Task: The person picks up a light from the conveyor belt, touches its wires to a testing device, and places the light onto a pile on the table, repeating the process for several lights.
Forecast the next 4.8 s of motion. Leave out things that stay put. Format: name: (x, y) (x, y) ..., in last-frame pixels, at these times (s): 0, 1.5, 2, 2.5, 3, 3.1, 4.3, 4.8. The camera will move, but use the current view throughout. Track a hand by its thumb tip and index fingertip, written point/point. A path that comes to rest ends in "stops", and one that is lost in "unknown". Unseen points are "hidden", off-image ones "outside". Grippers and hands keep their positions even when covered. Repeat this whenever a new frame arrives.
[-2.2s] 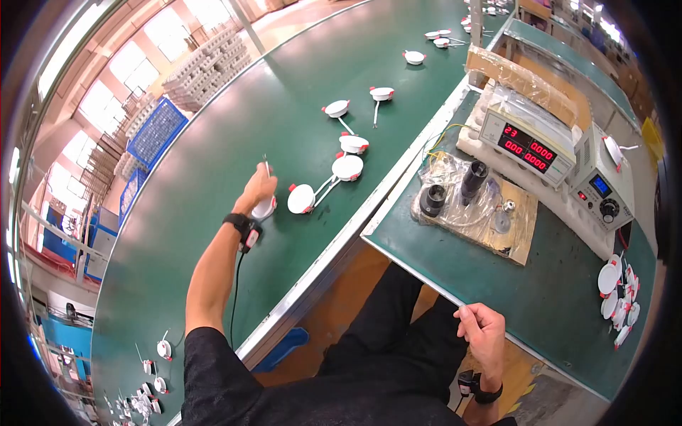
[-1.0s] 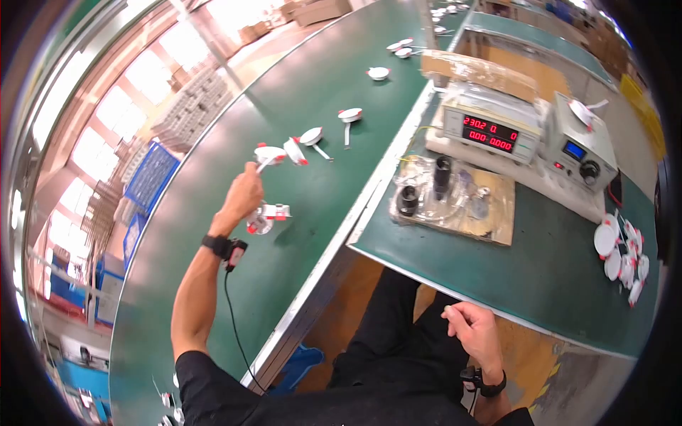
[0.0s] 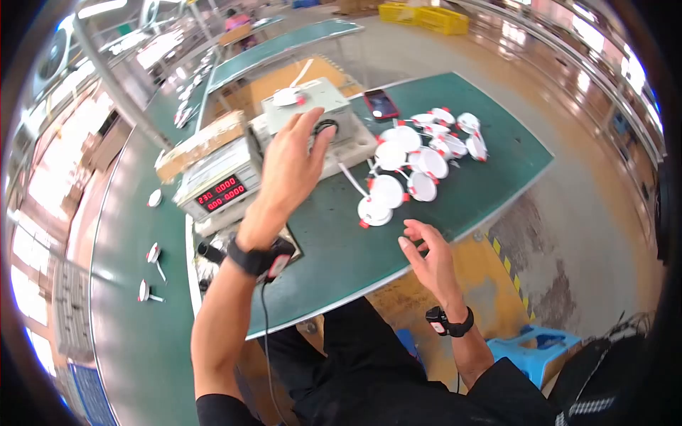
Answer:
white downlight with red clips: (144, 291) (268, 366) (275, 355) (270, 350) (267, 329) (265, 323) (247, 288) (253, 285)
left hand: (332, 133)/(321, 112) (211, 345)/(209, 335) (195, 330)/(213, 333) (214, 322)/(226, 322) (246, 313)/(252, 294) (261, 315)/(267, 296) (274, 283)/(282, 267) (277, 281)/(284, 267)
right hand: (405, 242)/(409, 223) (232, 353)/(217, 336) (231, 348)/(230, 343) (234, 335)/(237, 337) (243, 292)/(247, 300) (244, 283)/(249, 292) (254, 251)/(268, 257) (257, 248)/(270, 254)

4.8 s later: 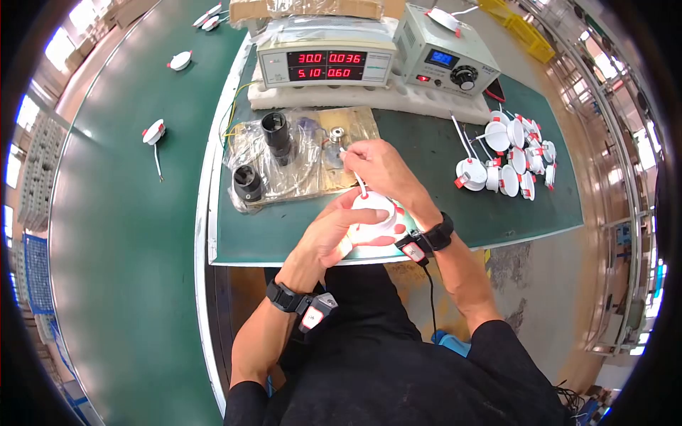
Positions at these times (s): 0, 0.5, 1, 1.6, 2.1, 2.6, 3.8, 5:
white downlight with red clips: (374, 213) (375, 215) (376, 215) (375, 213) (375, 213) (372, 238) outside outside
white downlight with red clips: (155, 132) (155, 132) (155, 132) (155, 132) (155, 132) (155, 132) (155, 132) (314, 367)
left hand: (386, 214)/(388, 197) (387, 215)/(389, 196) (385, 216)/(390, 197) (380, 209)/(388, 196) (381, 207)/(389, 197) (380, 209)/(389, 209) (153, 193)/(147, 195) (238, 300)/(253, 302)
right hand: (345, 155)/(354, 169) (348, 157)/(356, 168) (348, 158)/(355, 168) (348, 158)/(355, 169) (348, 158)/(355, 168) (346, 155)/(348, 171) (361, 239)/(358, 248) (279, 324)/(278, 324)

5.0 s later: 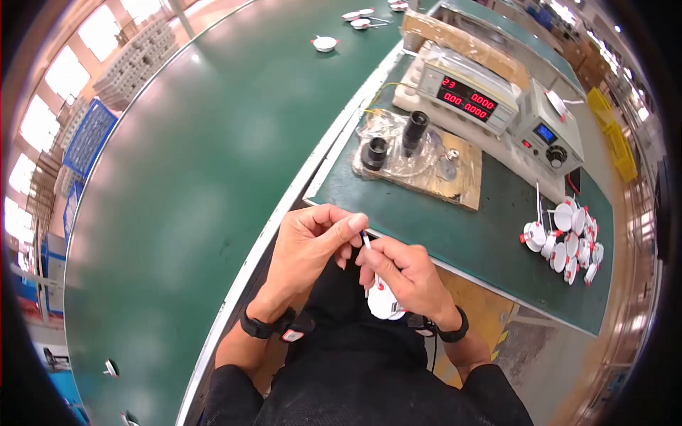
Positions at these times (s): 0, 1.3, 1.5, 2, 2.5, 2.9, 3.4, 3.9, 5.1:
white downlight with red clips: (387, 300) (406, 277) (415, 269) (448, 247) (450, 237) (446, 234) stops
left hand: (355, 217)/(360, 227) (425, 228)/(420, 200) (441, 253)/(447, 234) (465, 242)/(468, 225) (469, 227)/(471, 213) (467, 220)/(472, 210) (468, 222)/(471, 213) stops
right hand: (370, 256)/(362, 260) (443, 206)/(422, 219) (456, 196)/(438, 209) (459, 183)/(454, 197) (456, 172)/(454, 190) stops

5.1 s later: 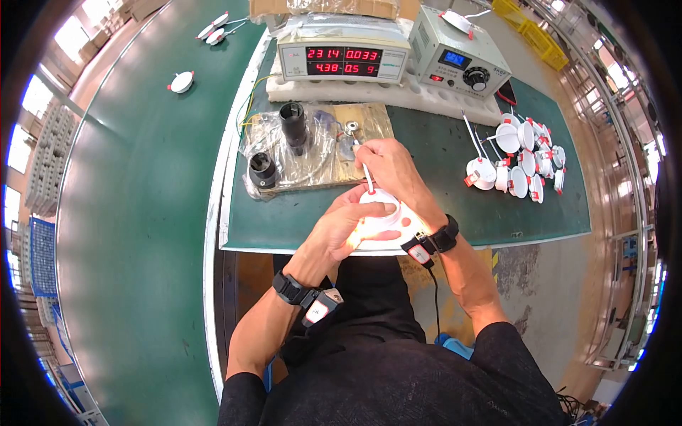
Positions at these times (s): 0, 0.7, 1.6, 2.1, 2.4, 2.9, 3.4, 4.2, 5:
white downlight with red clips: (379, 208) outside hidden hidden hidden hidden hidden hidden hidden
white downlight with red clips: (182, 82) (182, 82) (182, 82) (155, 153) (342, 288) (390, 314) (373, 306) (372, 245) (374, 211)
left hand: (388, 203)/(392, 192) outside (192, 89)/(172, 72) (146, 152)/(142, 134) (318, 298)/(311, 258) (351, 251)/(350, 215) (325, 230)/(323, 205) (373, 242)/(379, 215) (382, 212)/(387, 191)
right hand: (363, 153)/(363, 167) (380, 190)/(380, 205) (427, 213)/(421, 221) (382, 212)/(373, 212) (357, 230)/(328, 209) (362, 264)/(354, 262) (337, 257)/(345, 262) (367, 172)/(354, 182) (358, 150)/(364, 167)

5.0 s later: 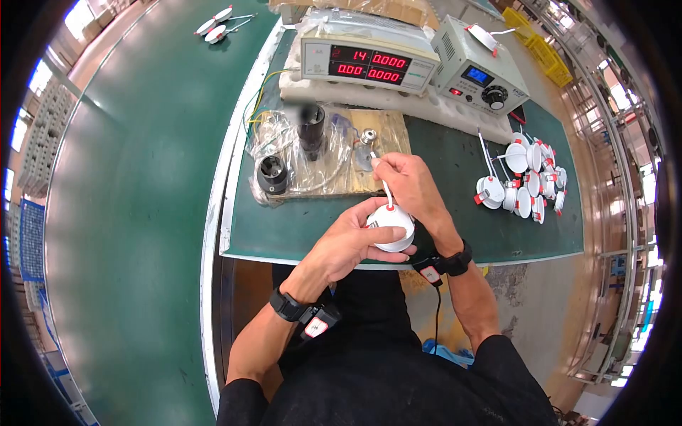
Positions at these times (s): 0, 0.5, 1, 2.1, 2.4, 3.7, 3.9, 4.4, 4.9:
white downlight with red clips: (390, 228) (393, 225) (396, 221) (397, 224) (398, 224) (387, 236) (196, 331) outside outside
left hand: (402, 232)/(405, 208) (403, 225)/(408, 207) (405, 221)/(410, 205) (407, 226)/(411, 208) (408, 225)/(411, 207) (391, 210)/(400, 211) (216, 272)/(217, 259) (150, 420)/(146, 418) (128, 163)/(116, 149)
right hand: (377, 162)/(381, 179) (378, 161)/(383, 179) (379, 159)/(384, 179) (379, 164)/(381, 178) (380, 165)/(379, 177) (381, 165)/(380, 178) (414, 188)/(407, 198) (398, 234)/(392, 241) (452, 228)/(443, 235)

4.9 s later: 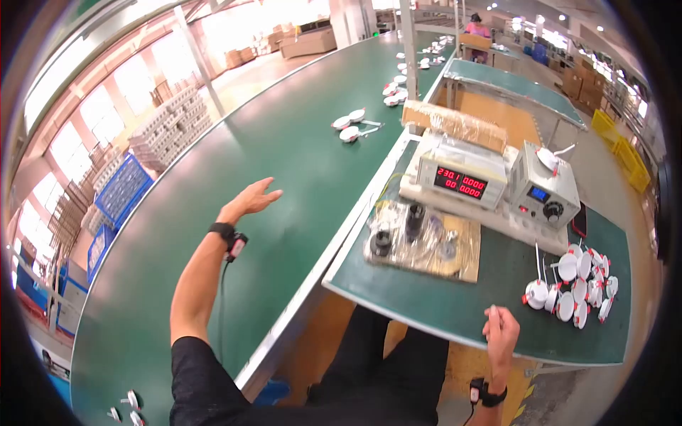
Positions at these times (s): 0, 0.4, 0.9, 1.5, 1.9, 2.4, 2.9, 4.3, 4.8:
white downlight with red clips: (350, 133) (350, 133) (330, 152) (267, 248) (261, 251) (401, 352) (516, 417) (458, 377) (443, 418)
white downlight with red clips: (341, 122) (341, 122) (329, 135) (293, 207) stops
white downlight with red clips: (357, 115) (357, 115) (340, 131) (304, 216) (310, 221) stops
left hand: (280, 193)/(270, 178) (373, 137)/(370, 118) (361, 150)/(350, 139) (299, 240)/(312, 229) (276, 253)/(278, 248) (405, 329)/(406, 325) (498, 349)/(500, 353) (453, 313)/(459, 332) (487, 352)/(490, 362)
right hand: (494, 310)/(486, 316) (490, 306)/(488, 309) (490, 299)/(488, 303) (487, 311)/(482, 316) (441, 319)/(437, 321) (408, 339)/(411, 319) (517, 402)/(516, 387) (463, 347)/(455, 361) (480, 371)/(463, 390)

